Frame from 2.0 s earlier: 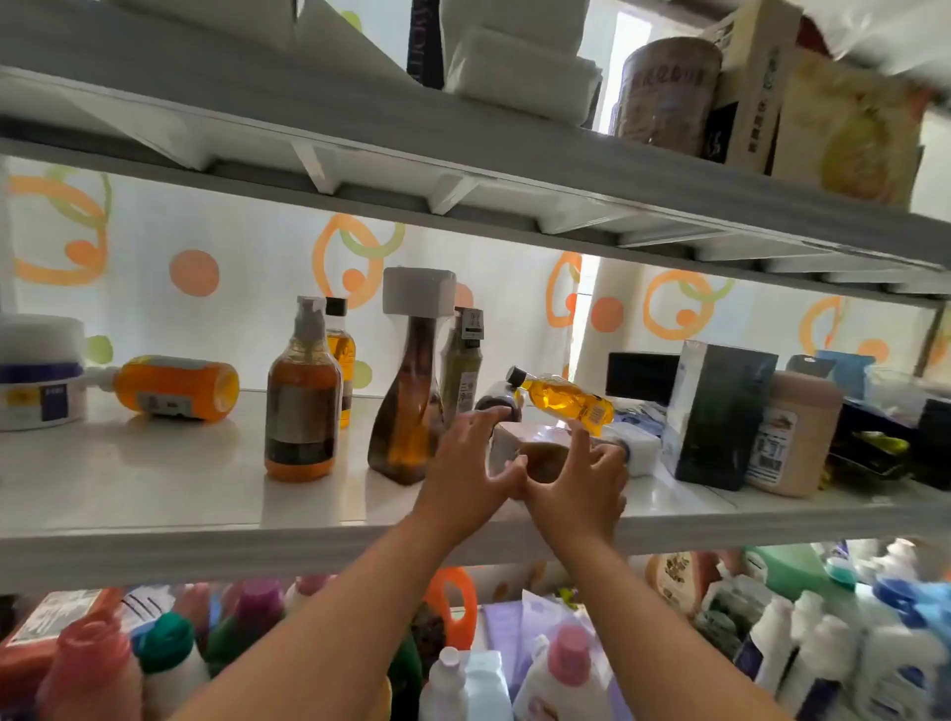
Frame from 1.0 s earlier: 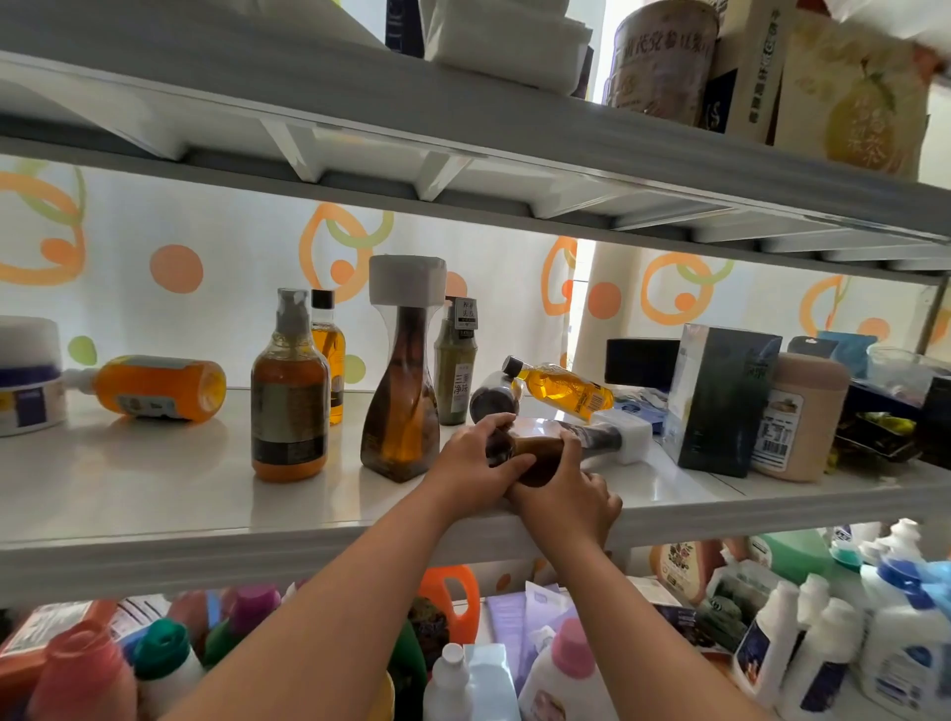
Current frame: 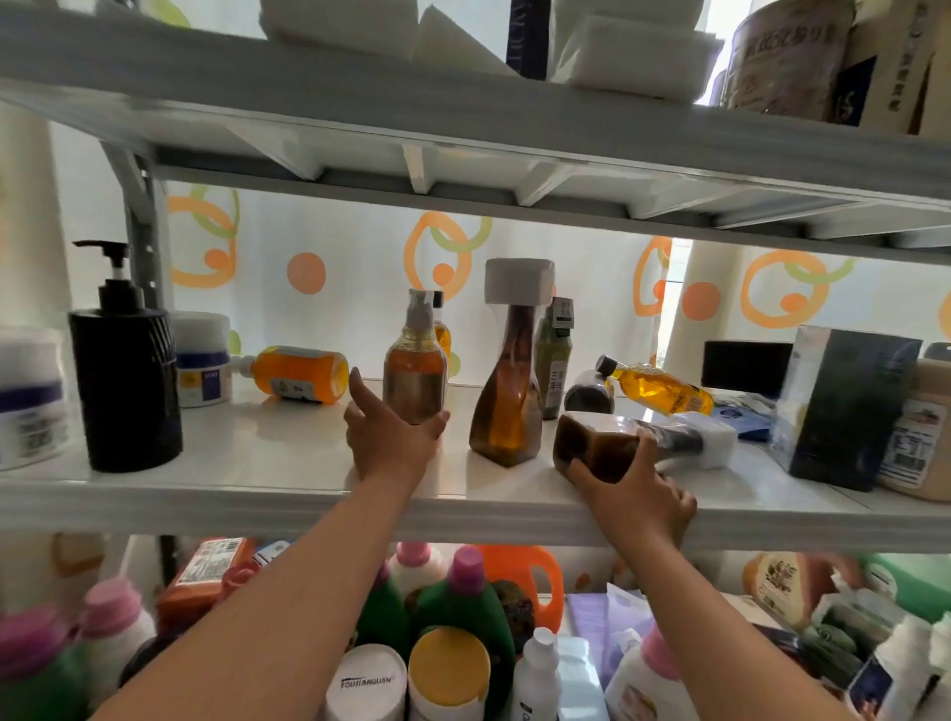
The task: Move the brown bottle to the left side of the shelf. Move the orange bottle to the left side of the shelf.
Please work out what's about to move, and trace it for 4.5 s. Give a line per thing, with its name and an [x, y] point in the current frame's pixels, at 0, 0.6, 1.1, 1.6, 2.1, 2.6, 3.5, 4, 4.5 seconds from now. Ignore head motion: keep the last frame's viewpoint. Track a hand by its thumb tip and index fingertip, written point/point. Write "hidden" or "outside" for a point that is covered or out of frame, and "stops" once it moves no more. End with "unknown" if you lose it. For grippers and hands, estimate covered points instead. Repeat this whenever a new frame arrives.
amber pump bottle with gold label: [415, 378] [406, 379] [318, 377] [244, 376] [236, 385] stops
round orange bottle: [297, 375] [297, 375] [297, 375] [297, 375] [297, 375] [297, 375] [311, 367] [329, 379] [345, 410]
left hand: [445, 409]/[353, 371] [428, 424]/[377, 397] [346, 424]/[289, 387] [271, 425]/[228, 395] [278, 418]/[252, 385] [329, 382]/[315, 388] [325, 378]/[295, 377] [339, 377]/[312, 372] [340, 387]/[331, 380]
right hand: [572, 454]/[642, 426] [418, 429]/[442, 399] [330, 441]/[344, 405] [258, 462]/[272, 418] [301, 439]/[309, 414] [348, 404]/[372, 380] [325, 380]/[340, 361] [351, 388]/[380, 386] [368, 383]/[389, 445]

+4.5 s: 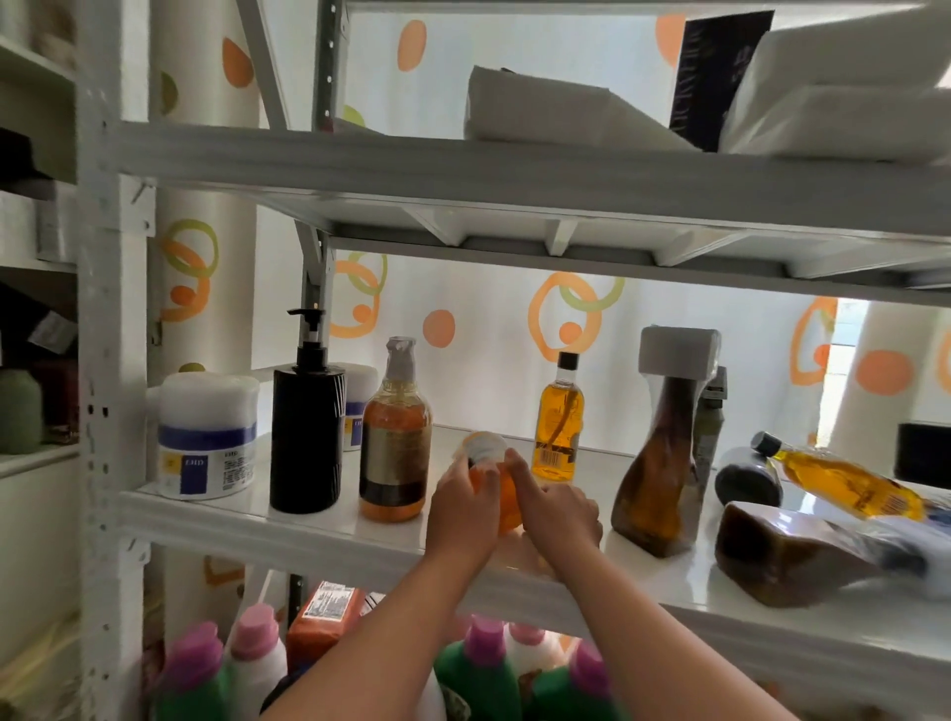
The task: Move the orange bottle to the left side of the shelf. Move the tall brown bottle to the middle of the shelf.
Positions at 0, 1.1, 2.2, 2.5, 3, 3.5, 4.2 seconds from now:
round orange bottle: [492, 476] [464, 499] [492, 485] [495, 507] stops
tall brown bottle with foam cap: [667, 450] [667, 450] [667, 450] [667, 450] [669, 444] [663, 447] [638, 449]
left hand: [488, 451]/[474, 440] [450, 483]/[443, 447] [491, 486]/[491, 441] [627, 485]/[628, 454] [611, 463]/[584, 446] [574, 465]/[543, 447] [600, 468]/[627, 480]
right hand: [515, 449]/[524, 513] [497, 465]/[492, 454] [487, 483]/[500, 460] [622, 480]/[648, 445] [630, 499]/[681, 440] [631, 510]/[687, 451] [601, 520]/[649, 480]

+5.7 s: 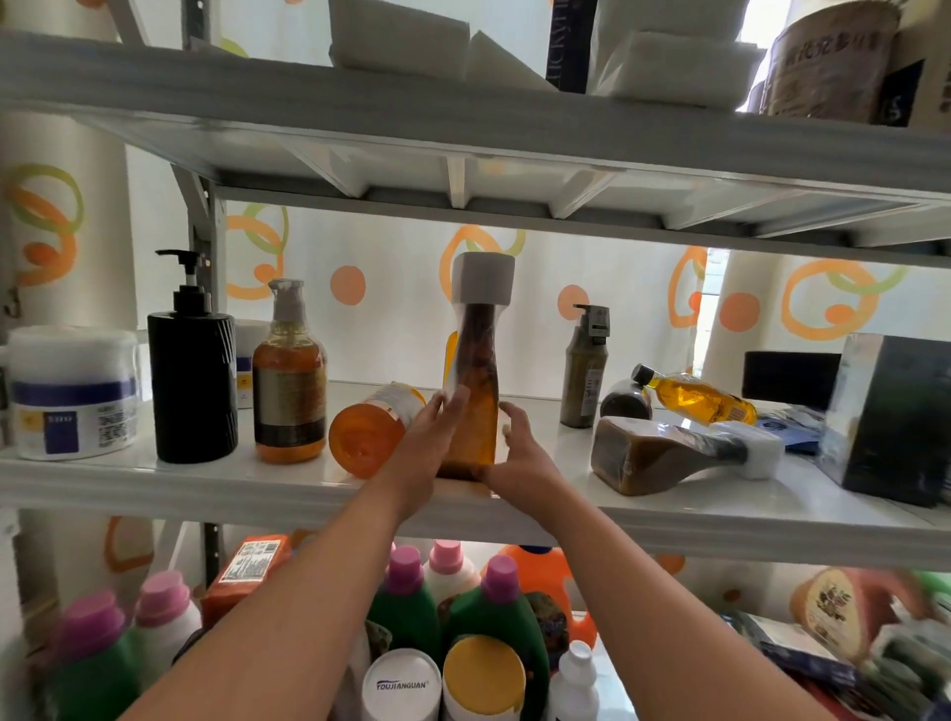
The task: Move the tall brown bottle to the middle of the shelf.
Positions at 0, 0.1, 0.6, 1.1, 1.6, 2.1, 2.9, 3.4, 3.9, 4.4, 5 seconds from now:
tall brown bottle with foam cap: [474, 379] [473, 381] [478, 385] [487, 382] [499, 383] [497, 384] [480, 380] [477, 381] [476, 383] [479, 375] [497, 383]
left hand: [472, 387]/[468, 385] [501, 420]/[465, 388] [475, 426]/[453, 385] [468, 419]/[459, 390] [459, 434]/[469, 425] [448, 423]/[468, 402] [451, 416]/[459, 401] [409, 423]/[440, 423] [435, 425]/[443, 412] [506, 426]/[467, 397] [470, 454]/[486, 424]
right hand: [465, 466]/[494, 401] [458, 470]/[487, 398] [443, 465]/[502, 433] [476, 453]/[507, 413] [482, 427]/[514, 393] [487, 433]/[519, 404] [491, 452]/[497, 412] [497, 468]/[497, 421] [478, 457]/[496, 413] [472, 460]/[495, 425] [490, 457]/[508, 407]

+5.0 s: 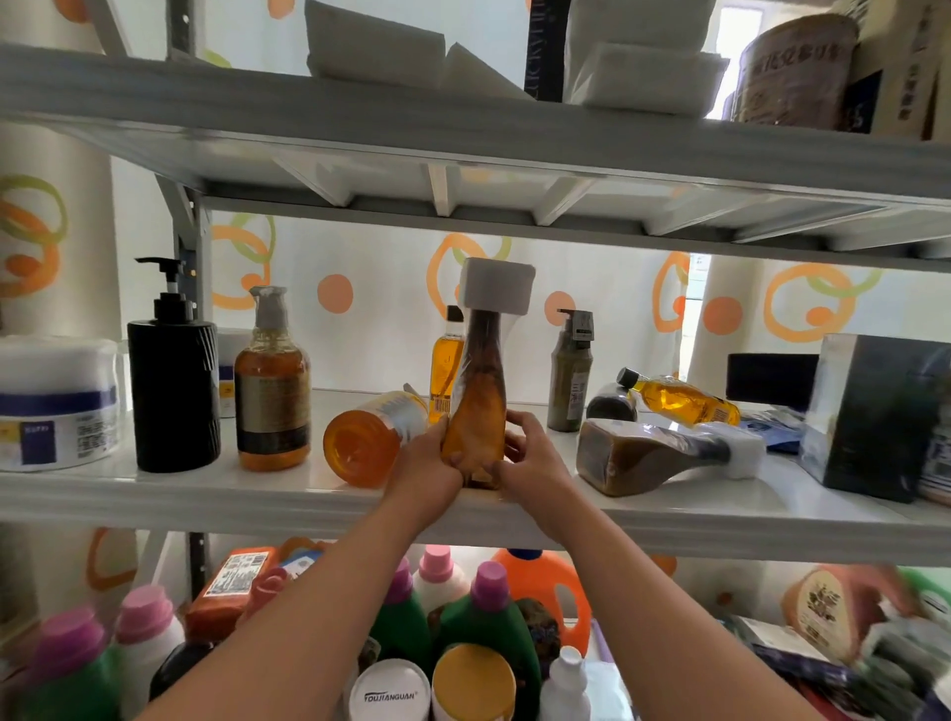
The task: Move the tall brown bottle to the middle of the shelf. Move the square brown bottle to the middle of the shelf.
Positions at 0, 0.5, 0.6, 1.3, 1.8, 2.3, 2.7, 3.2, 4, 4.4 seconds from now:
square brown bottle with foam cap: [657, 453] [657, 453] [657, 453] [657, 453] [665, 443] [634, 444] [599, 448] [557, 459] [539, 440] [540, 441]
left hand: [455, 458]/[470, 427] [448, 450]/[450, 427] [444, 454]/[445, 428] [573, 426]/[572, 399] [616, 426]/[612, 429] [581, 426]/[572, 449] [556, 425]/[538, 441] [539, 438]/[526, 452] [534, 456]/[518, 427] [538, 462]/[518, 414]
right hand: [475, 460]/[492, 411] [467, 458]/[482, 413] [467, 458]/[481, 413] [589, 434]/[634, 397] [602, 447]/[641, 429] [574, 447]/[607, 436] [556, 448]/[593, 433] [545, 466]/[572, 438] [545, 453]/[547, 419] [537, 476]/[549, 419]

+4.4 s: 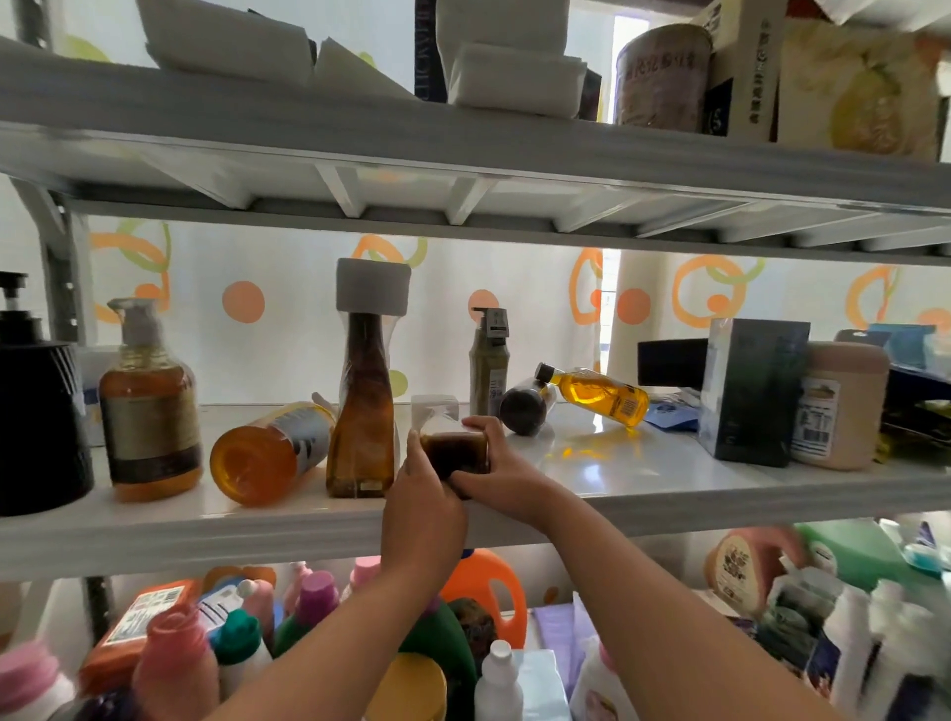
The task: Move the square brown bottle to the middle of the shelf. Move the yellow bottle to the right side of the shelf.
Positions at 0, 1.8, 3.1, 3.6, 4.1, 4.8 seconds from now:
yellow bottle with black cap: [597, 395] [590, 390] [546, 439] [540, 440] hidden hidden
left hand: [443, 463]/[422, 416] [580, 397]/[576, 401] [528, 429]/[517, 418] [530, 421]/[525, 425] [510, 405]/[509, 404] [304, 367]/[303, 363]
right hand: [444, 477]/[456, 418] [599, 414]/[620, 382] [543, 457]/[574, 420] [527, 465]/[562, 424] [496, 427]/[510, 383] [396, 370]/[414, 353]

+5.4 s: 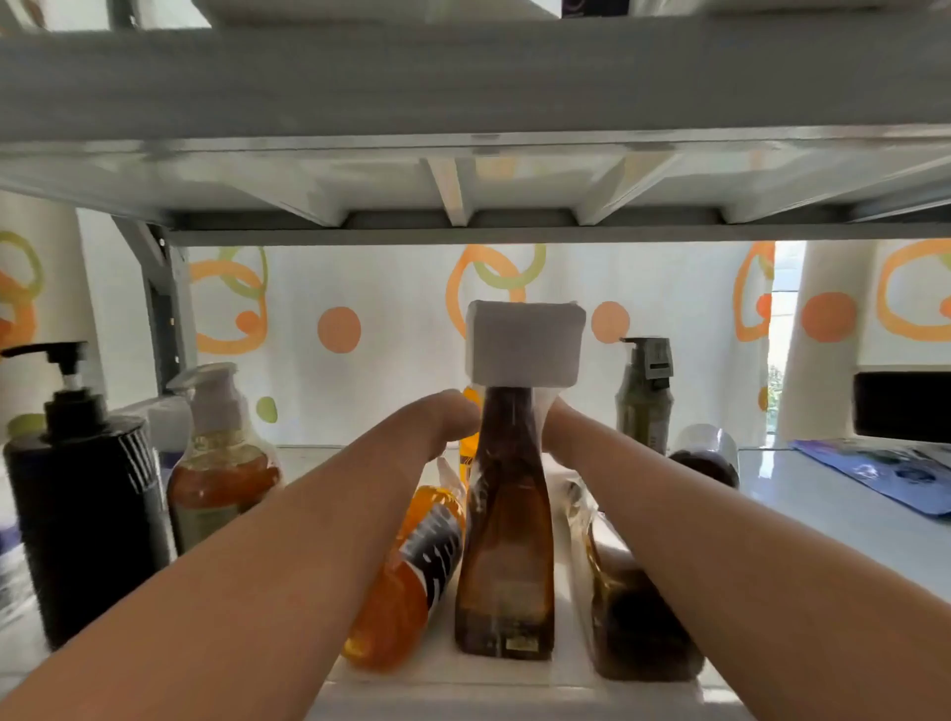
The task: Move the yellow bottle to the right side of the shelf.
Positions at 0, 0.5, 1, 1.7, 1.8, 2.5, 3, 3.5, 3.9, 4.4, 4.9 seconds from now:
yellow bottle with black cap: [480, 429] [477, 433] [546, 399] [730, 412] [786, 435] outside [930, 511] [901, 495] [893, 495] stops

